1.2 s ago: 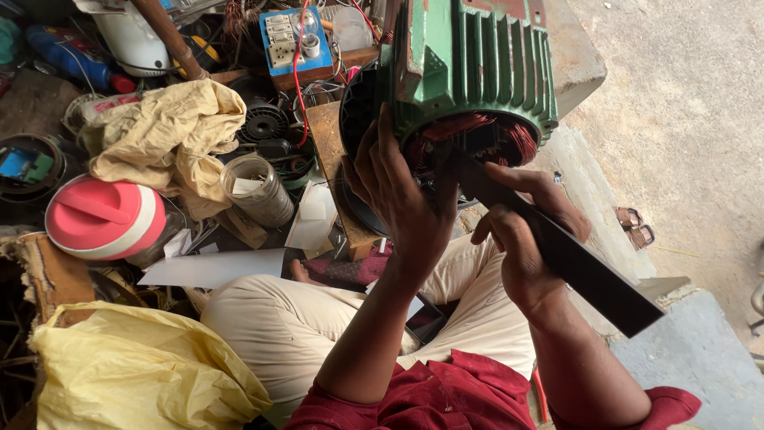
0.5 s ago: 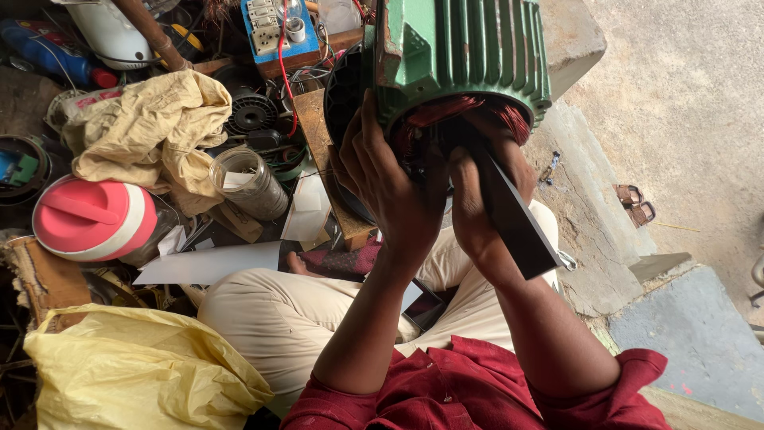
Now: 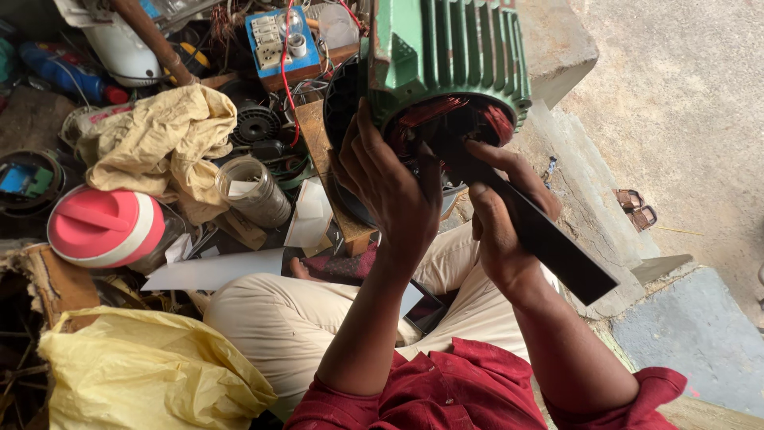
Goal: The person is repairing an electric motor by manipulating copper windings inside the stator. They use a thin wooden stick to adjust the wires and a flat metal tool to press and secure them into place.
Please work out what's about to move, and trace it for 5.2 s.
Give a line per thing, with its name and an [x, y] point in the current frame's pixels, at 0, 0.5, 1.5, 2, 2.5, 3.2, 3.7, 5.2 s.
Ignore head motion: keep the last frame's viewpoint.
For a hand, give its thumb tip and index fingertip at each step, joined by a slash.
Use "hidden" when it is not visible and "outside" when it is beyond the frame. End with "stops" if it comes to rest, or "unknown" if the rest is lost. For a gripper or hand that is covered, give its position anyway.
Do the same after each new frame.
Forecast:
flat black metal bar tool: [525, 221] [513, 221] [508, 226] [534, 220] [512, 211] [524, 214] [493, 203] [532, 209]
right hand: [479, 182]/[474, 147] [474, 186]/[474, 147] [467, 186]/[467, 153] [486, 183]/[482, 146] [469, 174]/[468, 139] [483, 178]/[479, 149] [456, 163]/[462, 126] [487, 174]/[481, 145]

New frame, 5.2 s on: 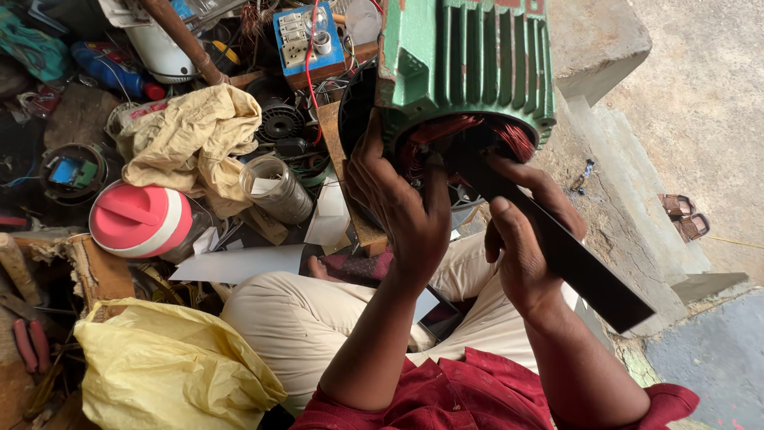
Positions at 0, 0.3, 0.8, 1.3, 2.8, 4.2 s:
flat black metal bar tool: [549, 239] [541, 240] [531, 246] [534, 248] [539, 252] [522, 250]
right hand: [499, 197]/[497, 162] [492, 195]/[493, 163] [480, 194]/[488, 162] [493, 209]/[495, 176] [491, 206]/[500, 170] [480, 195]/[482, 159]

